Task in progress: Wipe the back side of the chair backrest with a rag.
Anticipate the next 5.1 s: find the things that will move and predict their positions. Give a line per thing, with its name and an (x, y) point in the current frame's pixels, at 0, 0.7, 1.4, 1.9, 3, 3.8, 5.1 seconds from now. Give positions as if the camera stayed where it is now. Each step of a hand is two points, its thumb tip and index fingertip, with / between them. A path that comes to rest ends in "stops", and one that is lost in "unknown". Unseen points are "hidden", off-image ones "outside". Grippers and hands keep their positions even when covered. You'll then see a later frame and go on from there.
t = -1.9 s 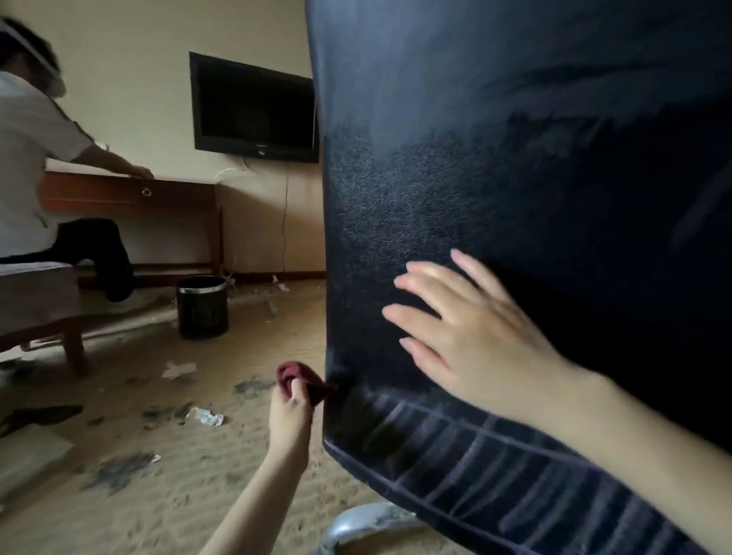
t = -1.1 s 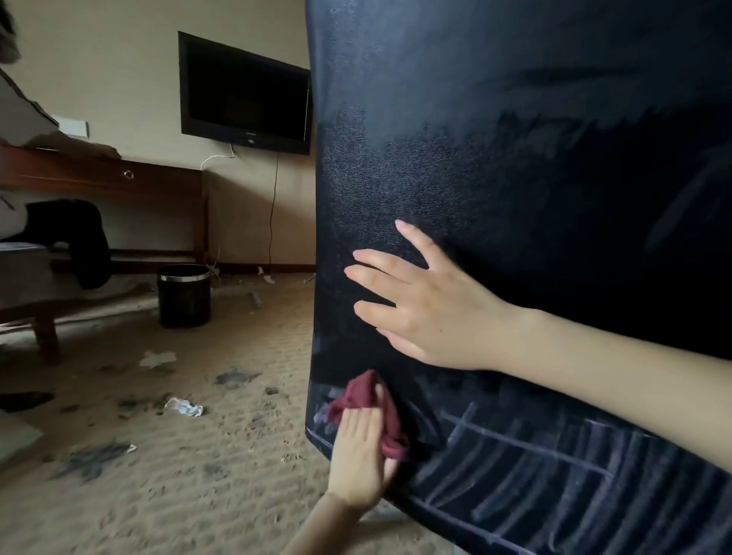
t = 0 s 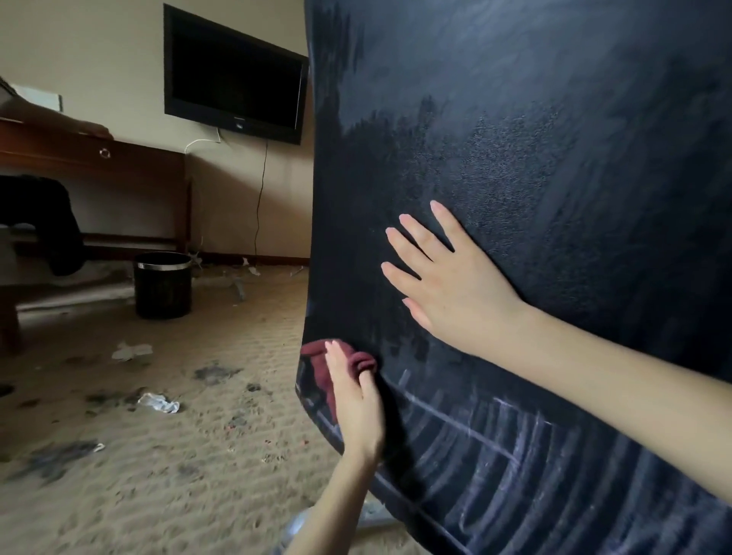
dark red rag: (334, 368) (317, 366) (302, 378) (308, 381) (353, 415) (341, 432) (644, 333)
black leather swivel chair: (515, 252) (505, 252) (490, 254) (512, 266) (515, 276) (526, 274) (595, 219)
left hand: (362, 362)/(340, 339) (335, 360)/(324, 340) (323, 365)/(307, 343) (314, 381)/(298, 361) (382, 424)/(352, 377) (369, 445)/(340, 397) (642, 383)/(677, 316)
right hand: (403, 296)/(389, 253) (403, 325)/(389, 280) (448, 337)/(431, 292) (443, 337)/(425, 292) (432, 332)/(419, 290) (446, 316)/(414, 284) outside/(717, 248)

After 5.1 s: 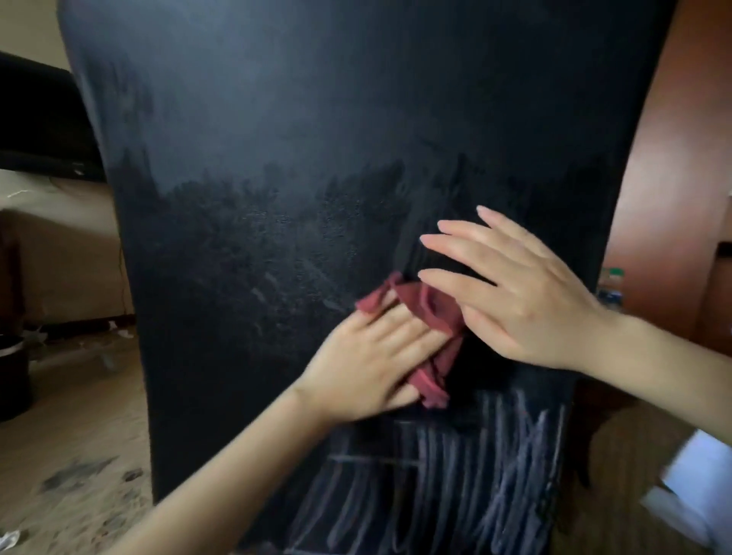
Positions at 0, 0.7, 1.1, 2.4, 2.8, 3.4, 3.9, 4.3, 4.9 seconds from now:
dark red rag: (420, 332) (505, 394) (581, 314) (499, 503) (527, 488) (576, 460) (513, 553) (485, 352) (457, 533)
black leather swivel chair: (366, 252) (409, 230) (440, 241) (440, 241) (445, 261) (442, 261) (404, 283) (395, 270) (394, 274)
left hand: (424, 371)/(437, 314) (497, 440)/(506, 401) (593, 357)/(611, 307) (469, 461)/(479, 453) unknown
right hand: (464, 280)/(431, 265) (582, 238)/(645, 185) (585, 233)/(613, 214) (593, 227)/(617, 214) (585, 244)/(624, 224) (574, 309)/(599, 280) (563, 344)/(600, 316) (559, 358)/(597, 329) (543, 387)/(600, 346)

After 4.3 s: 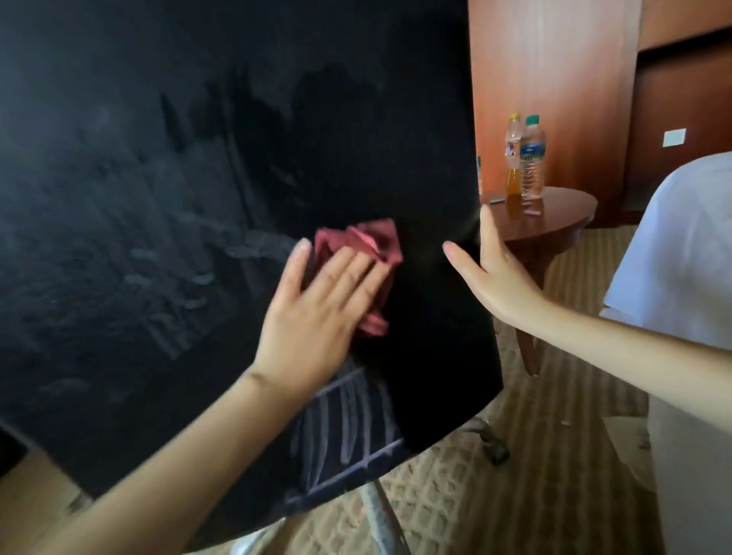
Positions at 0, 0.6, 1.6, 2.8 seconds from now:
dark red rag: (360, 263) (395, 429) (330, 379) (258, 390)
black leather swivel chair: (246, 206) (243, 211) (241, 208) (243, 230)
left hand: (344, 308)/(366, 263) (380, 465)/(411, 427) (297, 414)/(324, 391) (245, 421)/(271, 367)
right hand: (445, 240)/(481, 195) (432, 275)/(480, 213) (428, 294)/(462, 227) (299, 312)/(251, 289)

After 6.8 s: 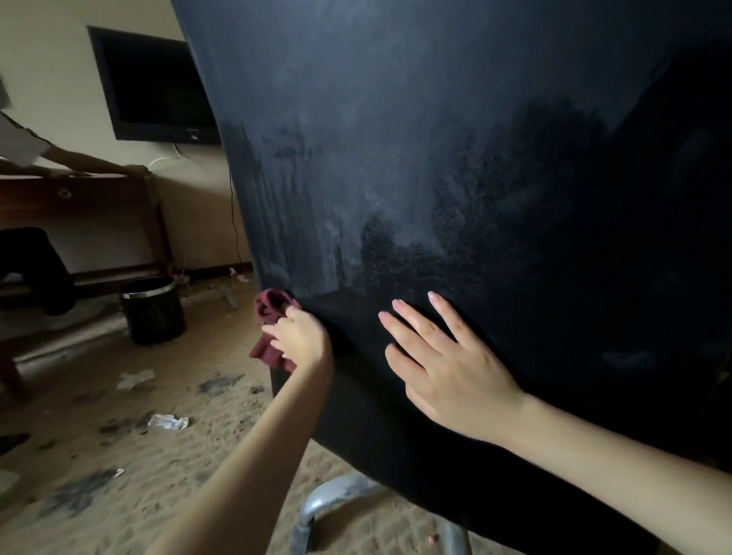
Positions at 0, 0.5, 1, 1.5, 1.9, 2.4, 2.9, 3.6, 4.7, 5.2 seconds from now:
dark red rag: (274, 326) (270, 295) (264, 253) (345, 91) (610, 289) (595, 271) (354, 175) outside outside outside
black leather swivel chair: (480, 235) (510, 187) (510, 187) (510, 187) (501, 180) (525, 184) (537, 189) (518, 151) (523, 99) (518, 113)

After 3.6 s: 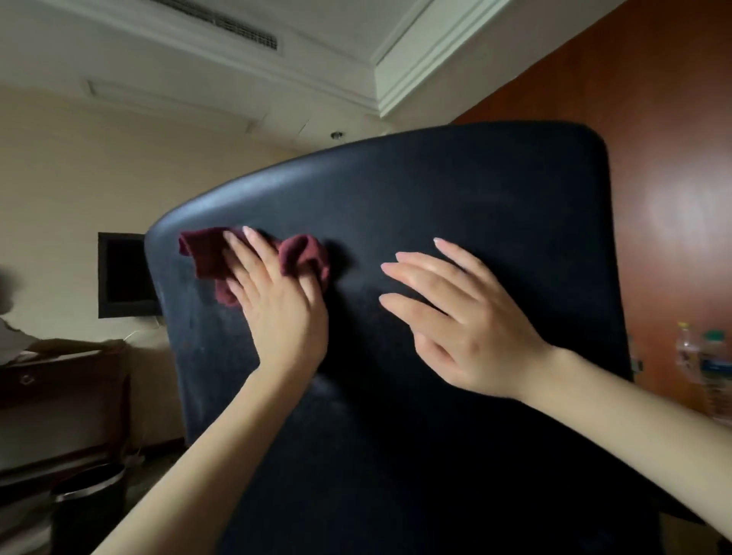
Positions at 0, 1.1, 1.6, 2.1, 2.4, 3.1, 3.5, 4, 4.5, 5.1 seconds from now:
dark red rag: (252, 261) (414, 160) (582, 406) (517, 495) (336, 459) (187, 399) (141, 406) (162, 399) (291, 401) (343, 425)
black leather swivel chair: (406, 366) (388, 346) (388, 354) (398, 375) (429, 370) (403, 363) (395, 371) (421, 374) (505, 464) (548, 478)
left hand: (298, 267)/(244, 230) (478, 201)/(448, 133) (570, 456)/(581, 409) (504, 538)/(544, 514) (336, 497)/(357, 451) (214, 412)/(190, 367) (160, 415)/(145, 361) (182, 398)/(175, 353) (303, 417)/(298, 354) (353, 433)/(348, 382)
right hand: (419, 305)/(390, 293) (531, 110)/(493, 106) (532, 132)/(510, 114) (288, 282)/(253, 240) (203, 337)/(188, 315) (178, 332)/(152, 309) (208, 335)/(193, 305) (180, 393)/(179, 364) (401, 378)/(459, 389) (395, 436)/(405, 434)

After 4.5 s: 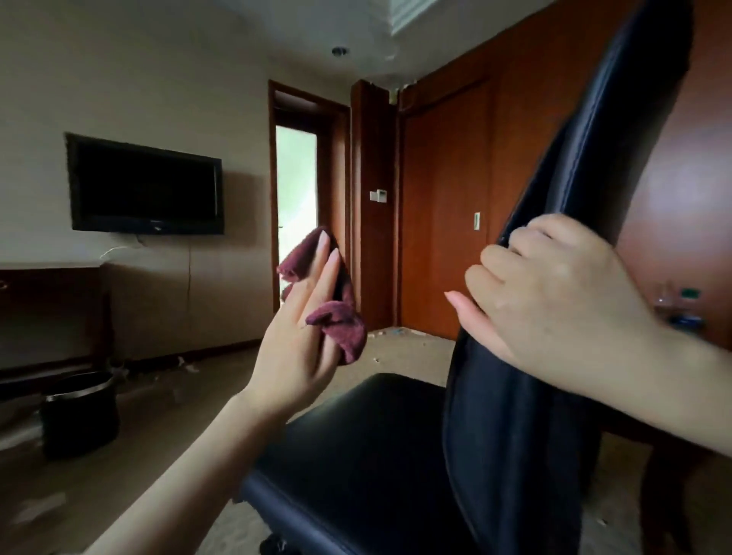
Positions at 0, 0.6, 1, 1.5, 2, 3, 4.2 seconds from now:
dark red rag: (324, 298) (360, 333) (373, 349) (356, 340) (295, 338) (403, 135) (590, 284)
black leather swivel chair: (526, 366) (541, 390) (491, 354) (467, 337) stops
left hand: (336, 313)/(332, 252) (372, 339)/(366, 295) (379, 353)/(382, 318) (352, 328)/(356, 317) (296, 318)/(292, 319) (401, 120)/(406, 115) (593, 269)/(592, 269)
right hand: (452, 274)/(504, 290) (410, 345)/(418, 346) (383, 376)/(380, 341) (358, 308)/(354, 326) (294, 299)/(295, 309) (410, 124)/(403, 136) (596, 280)/(596, 290)

